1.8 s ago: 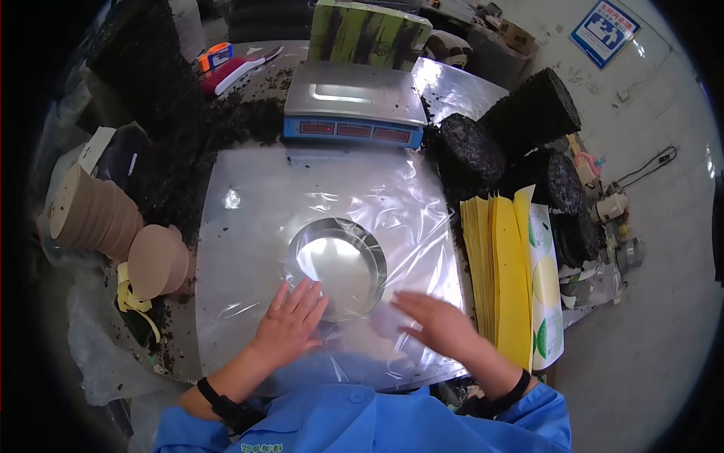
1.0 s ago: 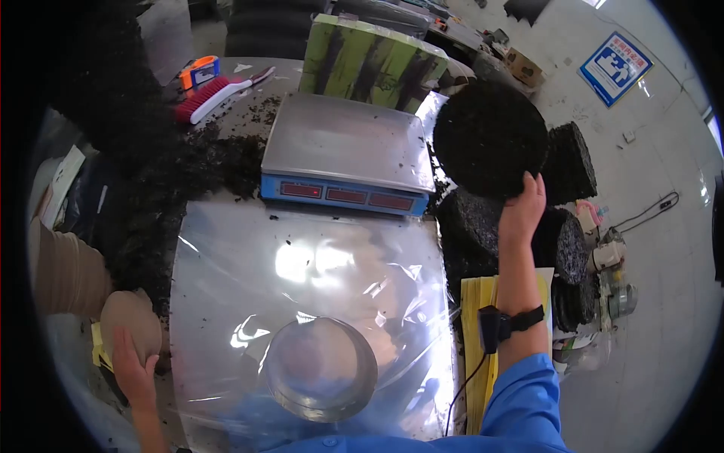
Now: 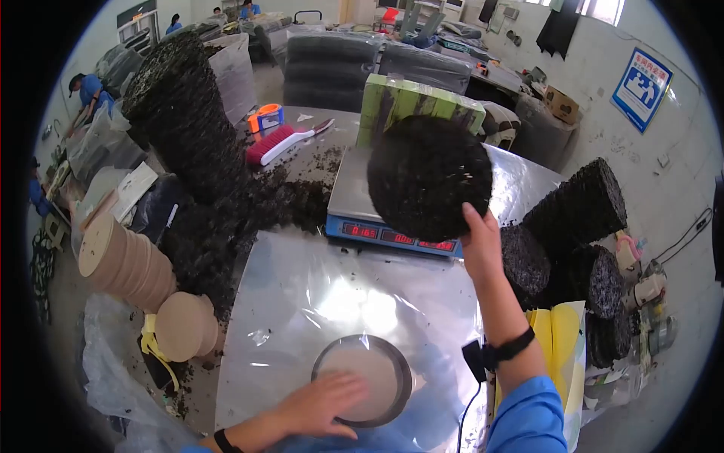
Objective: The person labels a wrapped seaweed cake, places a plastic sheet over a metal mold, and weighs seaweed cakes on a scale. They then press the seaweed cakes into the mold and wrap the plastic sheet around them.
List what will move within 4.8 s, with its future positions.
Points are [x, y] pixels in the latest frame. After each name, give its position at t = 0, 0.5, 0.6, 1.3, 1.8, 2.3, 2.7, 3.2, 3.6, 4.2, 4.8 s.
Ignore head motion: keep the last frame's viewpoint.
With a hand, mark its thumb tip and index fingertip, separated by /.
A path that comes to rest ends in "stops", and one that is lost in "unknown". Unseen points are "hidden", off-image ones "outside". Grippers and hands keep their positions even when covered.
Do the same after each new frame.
round dark seaweed cake: [430, 178] [328, 330] [323, 349] [349, 327] [415, 204] [407, 201] [407, 201] [407, 201] hidden hidden hidden
round dark seaweed cake: [524, 258] [524, 258] [524, 258] [524, 258] [524, 258] [524, 258] [524, 258] [549, 211] [396, 193] [392, 198] [405, 198]
left hand: [353, 415]/[361, 382] [278, 353]/[289, 321] unknown
right hand: [454, 210]/[454, 196] [404, 332]/[416, 295] [383, 362]/[389, 341] [403, 333]/[397, 332] [591, 349]/[592, 348] [547, 297]/[564, 264] [510, 287]/[521, 254] [557, 236]/[561, 226] [403, 248]/[412, 201] [429, 238]/[442, 182] [509, 283]/[521, 260]

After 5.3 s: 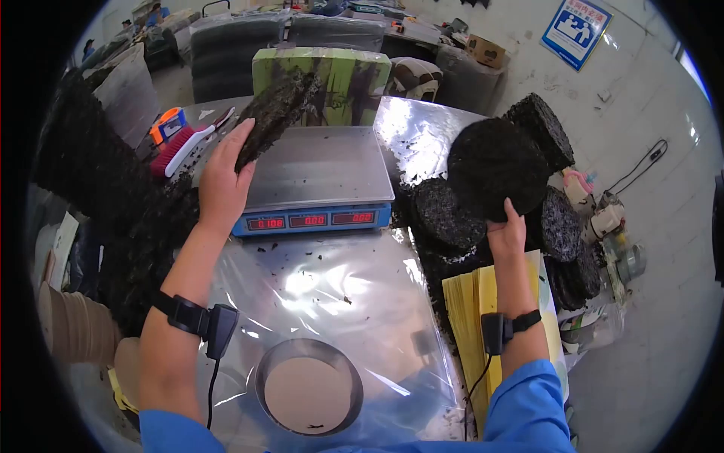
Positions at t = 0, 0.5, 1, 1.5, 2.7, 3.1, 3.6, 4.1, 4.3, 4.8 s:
round dark seaweed cake: [277, 120] [203, 107] [161, 230] [176, 284] [451, 185] [349, 204] [286, 166] stops
round dark seaweed cake: [274, 114] [209, 105] [169, 227] [194, 277] [437, 171] [214, 326] [204, 348] [139, 266] stops
round dark seaweed cake: [497, 169] [426, 148] [323, 167] [325, 183] [302, 167] stops
left hand: [255, 162]/[252, 123] [176, 147]/[171, 133] [121, 271]/[127, 249] [136, 328]/[140, 303] [281, 236]/[277, 184] [153, 343]/[164, 325] [141, 367]/[146, 349] [138, 312]/[114, 272] [156, 336]/[135, 295] [244, 252]/[242, 212]
right hand: [505, 200]/[511, 188] [450, 189]/[455, 171] [369, 195]/[349, 165] [352, 235]/[346, 202] [505, 238]/[489, 212] [395, 233]/[392, 202] [277, 287]/[271, 234] [306, 216]/[300, 149] [295, 210]/[290, 152] [296, 206]/[294, 169]

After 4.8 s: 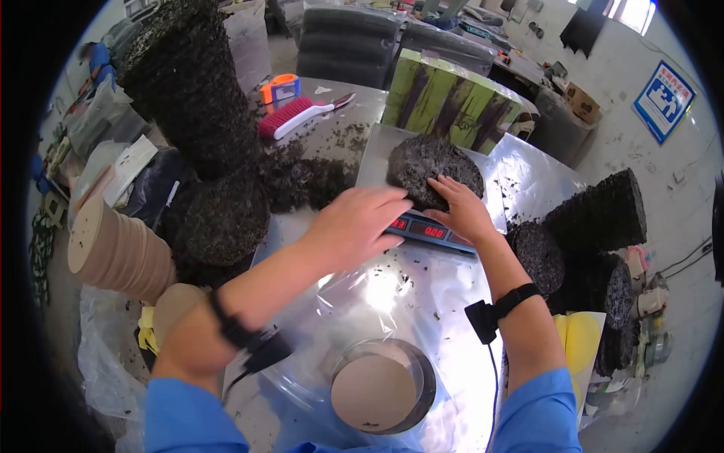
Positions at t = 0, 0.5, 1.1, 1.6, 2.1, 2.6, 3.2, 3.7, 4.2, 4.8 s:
round dark seaweed cake: [434, 172] [438, 172] [431, 176] [440, 185] [463, 373] [384, 409] [385, 399] [384, 396] [391, 388] [383, 383]
left hand: [388, 246]/[400, 207] [421, 191]/[418, 186] [248, 230]/[244, 194] [231, 359]/[221, 321] [277, 359]/[283, 347] [279, 407]/[272, 382] [327, 410]/[325, 382] [275, 384]/[270, 350] [366, 413]/[385, 351] [392, 439]/[380, 429]
right hand: [426, 214]/[433, 179] [428, 215]/[432, 179] [446, 219]/[459, 155] [480, 199]/[470, 166] [505, 399]/[493, 387] [420, 433]/[406, 424] [410, 432]/[397, 419] [410, 434]/[397, 419] [413, 422]/[414, 377] [444, 394]/[442, 386]

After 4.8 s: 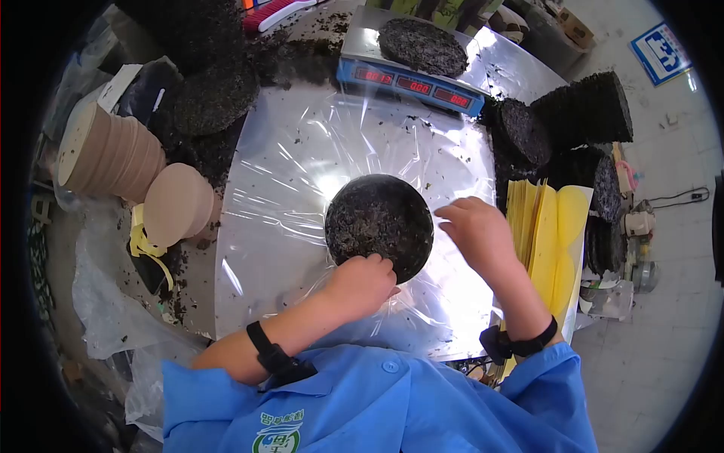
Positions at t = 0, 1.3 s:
round dark seaweed cake: [379, 228] [395, 251]
left hand: [393, 297]/[379, 286] [393, 258]/[391, 222]
right hand: [443, 229]/[440, 220] [600, 278]/[603, 279]

